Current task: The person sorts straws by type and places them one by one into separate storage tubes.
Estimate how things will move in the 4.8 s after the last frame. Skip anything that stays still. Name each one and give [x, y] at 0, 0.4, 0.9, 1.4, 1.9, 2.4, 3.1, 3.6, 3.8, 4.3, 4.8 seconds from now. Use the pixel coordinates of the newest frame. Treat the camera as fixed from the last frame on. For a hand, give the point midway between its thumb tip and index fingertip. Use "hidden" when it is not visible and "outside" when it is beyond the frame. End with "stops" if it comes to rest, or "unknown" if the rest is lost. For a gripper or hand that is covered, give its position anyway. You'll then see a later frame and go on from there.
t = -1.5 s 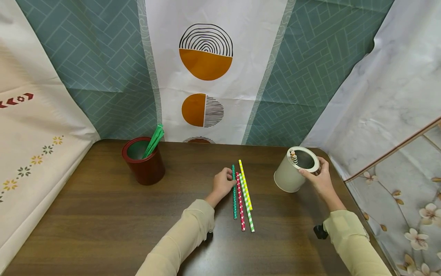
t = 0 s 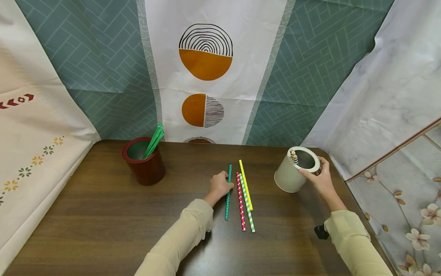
dark green polka-dot straw: [229, 192] [229, 188] [236, 176] [240, 165] [247, 148] [262, 138] [285, 142] [289, 149] [291, 152] [292, 155] [296, 160]
left hand: [228, 181] [228, 175] [233, 165] [236, 152] [241, 136] [256, 127] [279, 135] [284, 141] [286, 146] [288, 155] [290, 158]

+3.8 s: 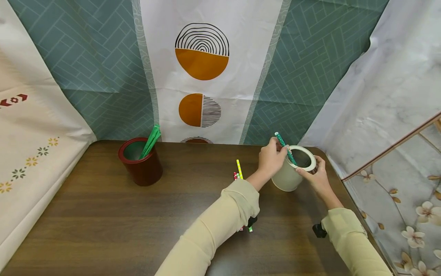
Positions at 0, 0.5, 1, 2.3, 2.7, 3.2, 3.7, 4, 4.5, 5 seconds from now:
dark green polka-dot straw: [287, 151] [289, 155] [293, 159] stops
red straw with white pattern: [236, 176] [236, 176] [236, 176] [236, 176] [236, 176] [238, 201] [235, 201] [233, 201] [231, 200] [231, 196]
left hand: [283, 145] [285, 154] [287, 157] [241, 165] [237, 177] [236, 183] [234, 184] [232, 184] [231, 184] [231, 178]

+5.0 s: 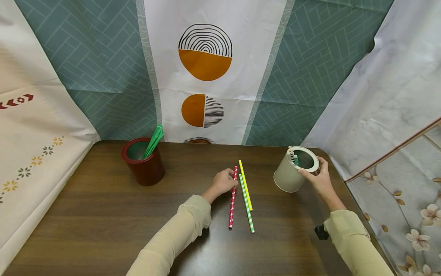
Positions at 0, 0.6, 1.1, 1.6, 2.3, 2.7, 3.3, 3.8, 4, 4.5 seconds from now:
red straw with white pattern: [233, 196] [241, 184] [246, 171] [254, 158] [272, 145] [279, 143] [285, 145] [289, 153] [291, 155] [293, 157]
left hand: [234, 179] [238, 165] [239, 153] [245, 142] [259, 131] [267, 129] [277, 134] [283, 144] [284, 149] [283, 152]

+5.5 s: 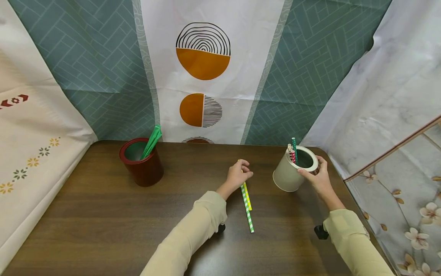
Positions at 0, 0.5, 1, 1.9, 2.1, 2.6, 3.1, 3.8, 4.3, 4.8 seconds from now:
light green striped straw: [246, 203] [246, 203] [246, 203] [227, 201] [226, 200] [233, 190] [238, 172] [250, 149] [261, 141] [275, 142]
left hand: [249, 169] [241, 179] [240, 181] [226, 180] [226, 179] [226, 170] [228, 153] [235, 131] [244, 124] [261, 126]

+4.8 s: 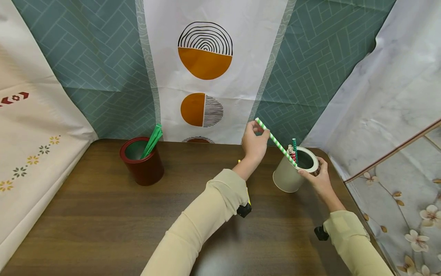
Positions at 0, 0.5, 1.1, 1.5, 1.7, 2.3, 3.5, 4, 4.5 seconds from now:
light green striped straw: [276, 143] [284, 145] [290, 152] [291, 156] stops
yellow straw: [249, 199] [249, 199] [249, 199] [249, 199] [249, 199] [249, 199] [246, 185] [245, 186] [241, 189]
left hand: [262, 127] [272, 130] [283, 143] [285, 150] [285, 152] [266, 158] [243, 175] [242, 178] [239, 180]

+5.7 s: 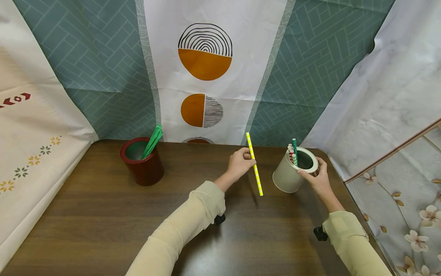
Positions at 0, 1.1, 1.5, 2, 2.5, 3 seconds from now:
yellow straw: [255, 164] [279, 139] [282, 144] [285, 152] [291, 159] [302, 163]
left hand: [252, 157] [275, 135] [278, 141] [282, 150] [288, 158] [282, 161]

